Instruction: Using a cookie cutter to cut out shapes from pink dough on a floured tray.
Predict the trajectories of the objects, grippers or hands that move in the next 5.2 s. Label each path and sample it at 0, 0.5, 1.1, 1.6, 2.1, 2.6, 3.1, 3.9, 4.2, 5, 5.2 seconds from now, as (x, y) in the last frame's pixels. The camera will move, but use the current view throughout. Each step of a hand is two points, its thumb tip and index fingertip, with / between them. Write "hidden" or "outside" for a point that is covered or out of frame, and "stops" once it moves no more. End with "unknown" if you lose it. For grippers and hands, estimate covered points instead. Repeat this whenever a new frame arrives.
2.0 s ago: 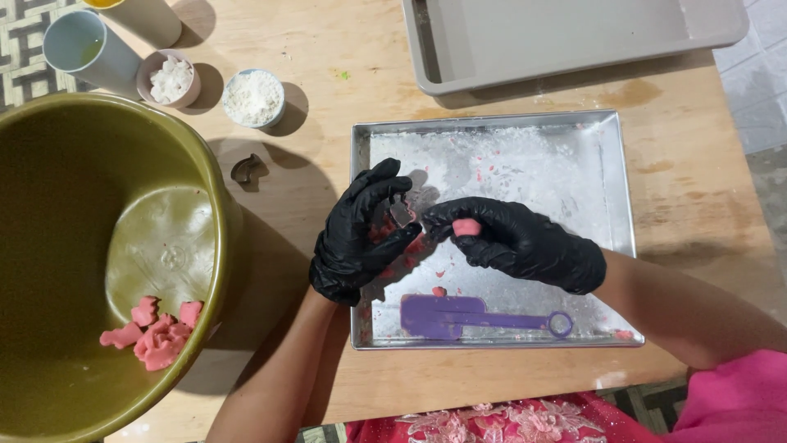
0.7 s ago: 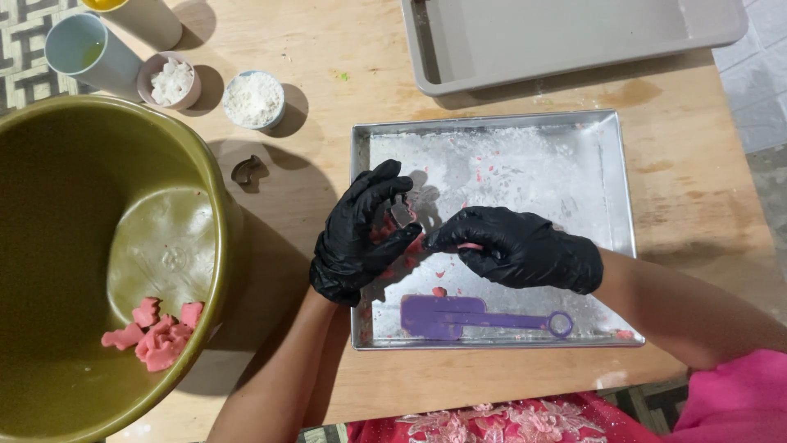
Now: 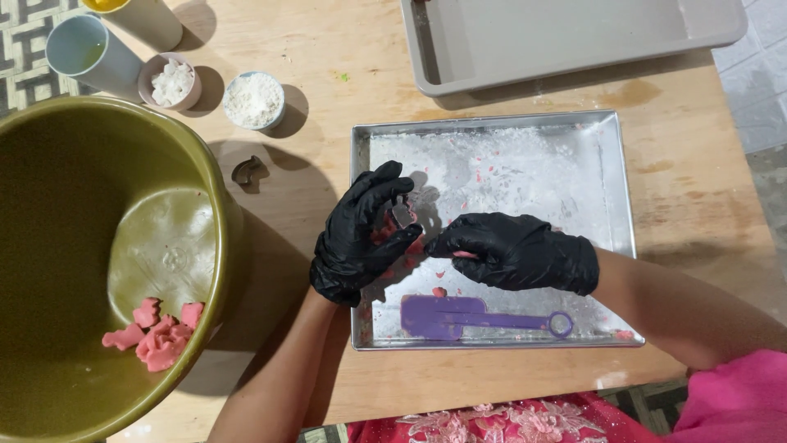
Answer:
small lump of pink dough: (464, 255) (463, 256) (463, 256) (463, 257) (464, 248) (466, 239) stops
right hand: (448, 257)/(437, 251) (448, 258)/(435, 251) (449, 258)/(437, 253) (449, 260)/(438, 255) (448, 253)/(439, 248) (446, 245)/(434, 241) (450, 251)/(437, 228) (449, 247)/(441, 236) (451, 236)/(437, 224) (454, 242)/(438, 230) (451, 242)/(437, 233)

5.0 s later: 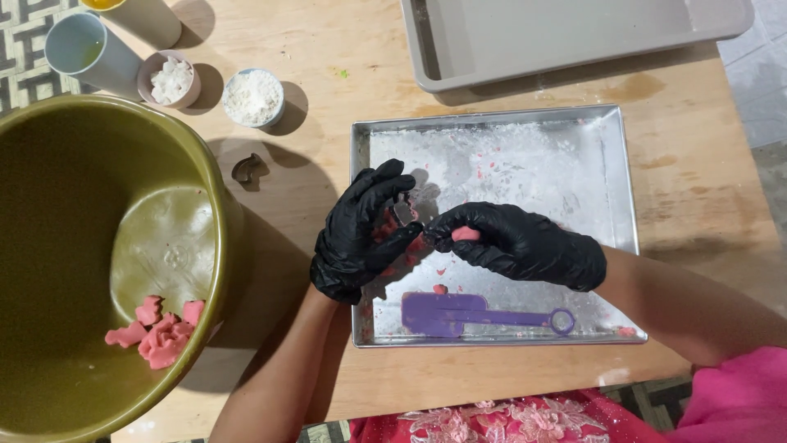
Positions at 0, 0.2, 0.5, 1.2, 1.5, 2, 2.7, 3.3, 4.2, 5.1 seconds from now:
small lump of pink dough: (465, 234) (464, 235) (463, 239) (465, 224) (467, 220) (467, 215) (453, 238) (452, 240) stops
right hand: (453, 240)/(437, 229) (451, 240)/(437, 232) (449, 244)/(435, 230) (451, 235)/(435, 196) (450, 237)/(436, 199) (455, 225)/(441, 180) (444, 241)/(423, 211) (452, 245)/(432, 219) (455, 245)/(432, 213) (450, 253)/(434, 230)

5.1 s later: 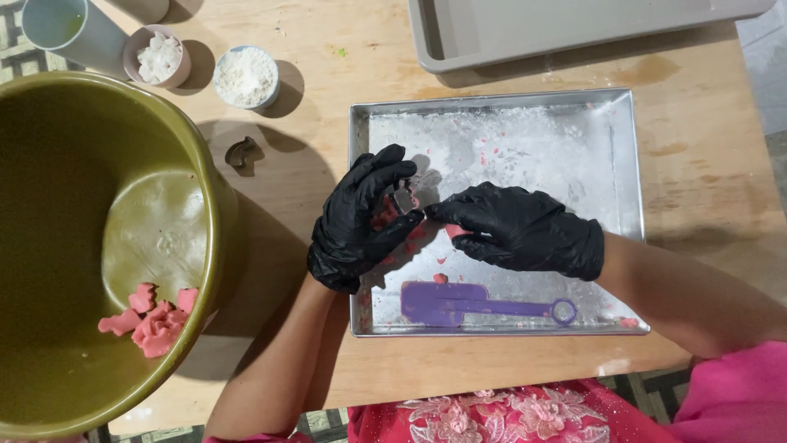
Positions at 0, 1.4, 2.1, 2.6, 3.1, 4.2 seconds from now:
right hand: (453, 240)/(437, 216) (454, 242)/(444, 225) (456, 235)/(453, 228) (459, 238)/(462, 233) (456, 238)/(465, 237) (460, 224)/(448, 208)

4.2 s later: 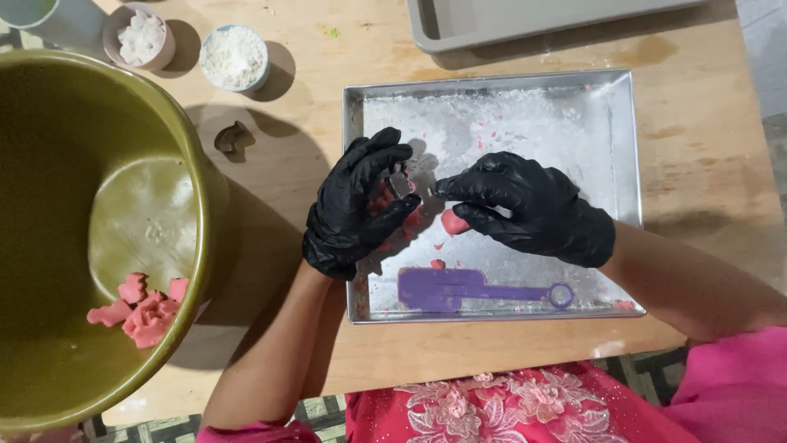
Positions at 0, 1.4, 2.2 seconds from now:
purple plastic spatula: (478, 292) (501, 231) (506, 225)
right hand: (457, 208)/(445, 191) (495, 246)/(491, 217) (492, 251)/(462, 204)

